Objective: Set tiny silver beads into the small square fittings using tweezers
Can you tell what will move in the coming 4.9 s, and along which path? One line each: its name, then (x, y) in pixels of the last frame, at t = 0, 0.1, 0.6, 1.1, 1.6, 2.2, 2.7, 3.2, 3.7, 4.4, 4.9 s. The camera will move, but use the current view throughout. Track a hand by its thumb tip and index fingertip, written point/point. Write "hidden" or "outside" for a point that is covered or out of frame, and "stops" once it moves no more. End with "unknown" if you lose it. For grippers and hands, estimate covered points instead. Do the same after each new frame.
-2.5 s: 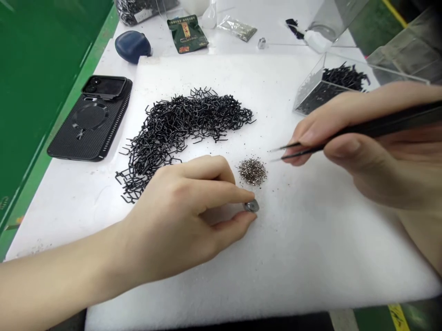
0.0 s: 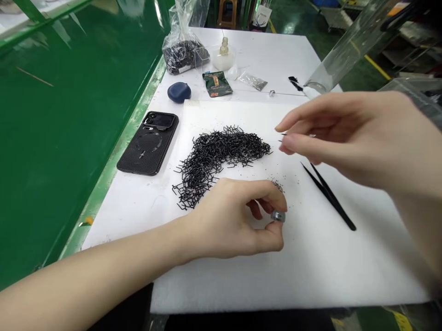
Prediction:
small square silver fitting: (278, 216) (276, 209) (271, 179) (269, 165) (276, 164) (280, 169) (278, 171) (278, 171) (290, 169) stops
thin bent black piece: (282, 138) (299, 141) (311, 155) (294, 159) (291, 169) (291, 170) (291, 172) (291, 172) (294, 179) (295, 181) (296, 176)
left hand: (274, 230)/(282, 223) (275, 224)/(284, 215) (275, 205)/(278, 179) (275, 192)/(280, 159) (296, 177)/(278, 165) (297, 186)/(282, 167) (295, 195)/(281, 168) (295, 193)/(279, 167) (313, 180)/(282, 174) (321, 182)/(281, 175) (314, 187)/(281, 172)
right hand: (275, 142)/(271, 135) (286, 148)/(279, 138) (297, 160)/(324, 148) (292, 163)/(305, 161) (287, 175)/(303, 173) (288, 175)/(303, 138) (288, 174)/(303, 132) (288, 175)/(295, 147) (288, 179)/(307, 174) (287, 181)/(302, 176) (290, 175)/(310, 173)

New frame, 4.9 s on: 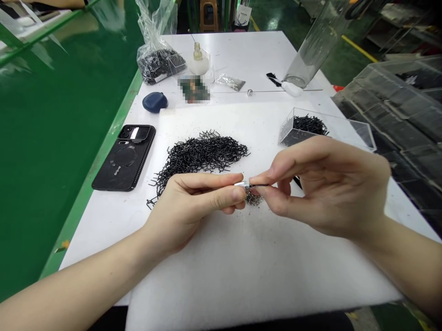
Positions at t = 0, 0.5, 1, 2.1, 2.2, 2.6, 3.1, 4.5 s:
small square silver fitting: (243, 185) (243, 183) (241, 186) (257, 233) stops
thin bent black piece: (260, 185) (261, 182) (269, 168) (271, 164) (272, 163) (275, 165) (281, 148) (249, 190)
left hand: (271, 197)/(244, 181) (274, 193)/(247, 182) (267, 201)/(255, 177) (247, 230)/(285, 169) (241, 222)/(286, 168) (228, 202)/(292, 172) (243, 202)/(272, 155) (239, 195)/(254, 190)
right hand: (260, 181)/(263, 184) (256, 184)/(270, 184) (259, 174)/(289, 160) (260, 169)/(280, 152) (259, 169)/(284, 156) (253, 179)/(289, 164) (269, 156)/(299, 132) (246, 218)/(255, 166)

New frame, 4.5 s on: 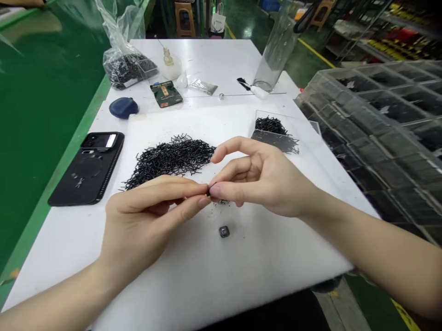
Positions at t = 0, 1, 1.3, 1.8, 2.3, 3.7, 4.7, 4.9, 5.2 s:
black tweezers: hidden (275, 186) (295, 173) (265, 157) (259, 158) (257, 159) (251, 177) stops
small square silver fitting: (224, 232) (220, 222) (223, 227) (222, 227) (223, 228) (222, 222) (222, 221) (222, 222) hidden
left hand: (205, 198)/(210, 192) (215, 221)/(226, 223) (217, 224)/(224, 231) (220, 224)/(224, 228) (222, 224)/(224, 229) (220, 219)/(222, 224) (224, 221)/(220, 222) (224, 221)/(219, 221) (218, 220)/(212, 238)
right hand: (205, 220)/(215, 168) (264, 185)/(258, 165) (257, 164)/(246, 154) (230, 184)/(228, 189) (233, 195)/(229, 192) (232, 198)/(229, 194) (229, 219)/(224, 220) (227, 219)/(225, 221) (225, 217)/(223, 220)

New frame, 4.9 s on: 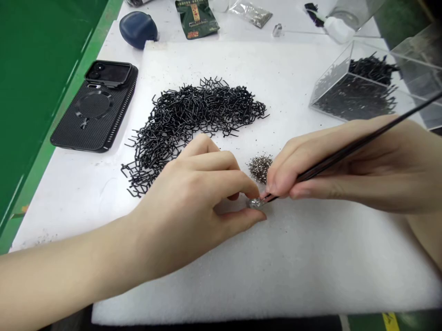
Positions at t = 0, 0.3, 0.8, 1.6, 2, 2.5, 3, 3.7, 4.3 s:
black tweezers: (359, 143) (362, 142) (370, 126) (361, 130) (364, 130) (371, 119) (367, 119) (356, 147) (356, 144)
left hand: (258, 202)/(252, 202) (256, 200)/(241, 220) (254, 202)/(239, 225) (255, 195)/(243, 214) (254, 195)/(246, 210) (254, 193)/(252, 202) (256, 197)/(251, 203) (256, 199)/(247, 207) (257, 197)/(251, 204)
right hand: (277, 203)/(277, 206) (274, 199)/(273, 204) (277, 202)/(274, 204) (276, 195)/(271, 196) (274, 198)/(272, 197) (276, 200)/(269, 202) stops

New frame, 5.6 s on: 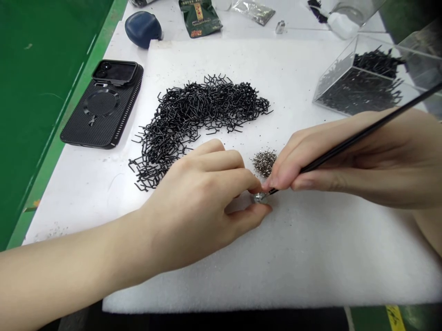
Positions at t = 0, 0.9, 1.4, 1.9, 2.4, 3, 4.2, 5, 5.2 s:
black tweezers: (363, 133) (402, 89) (397, 92) (400, 91) (382, 114) (367, 137) (363, 135) (361, 141) (360, 140)
left hand: (258, 190)/(252, 201) (261, 194)/(258, 195) (259, 198)/(252, 196) (256, 192)/(254, 198) (259, 196)/(257, 198) (259, 195)/(252, 203) stops
right hand: (280, 191)/(276, 194) (291, 167)/(283, 172) (288, 160)/(278, 168) (288, 165)/(279, 169) (283, 186)/(278, 195) (285, 194)/(279, 199) (285, 192)/(277, 195) (288, 192)/(276, 191) (287, 189)/(276, 191)

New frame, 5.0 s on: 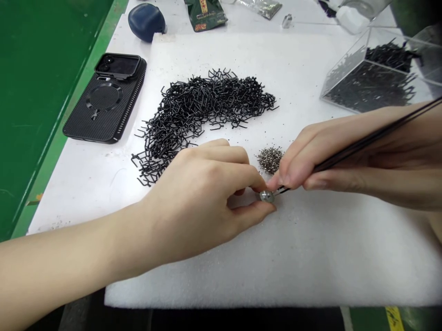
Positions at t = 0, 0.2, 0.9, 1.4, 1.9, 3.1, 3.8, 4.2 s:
black tweezers: (373, 136) (372, 136) (371, 140) (368, 133) (365, 139) (364, 140) (366, 146) hidden

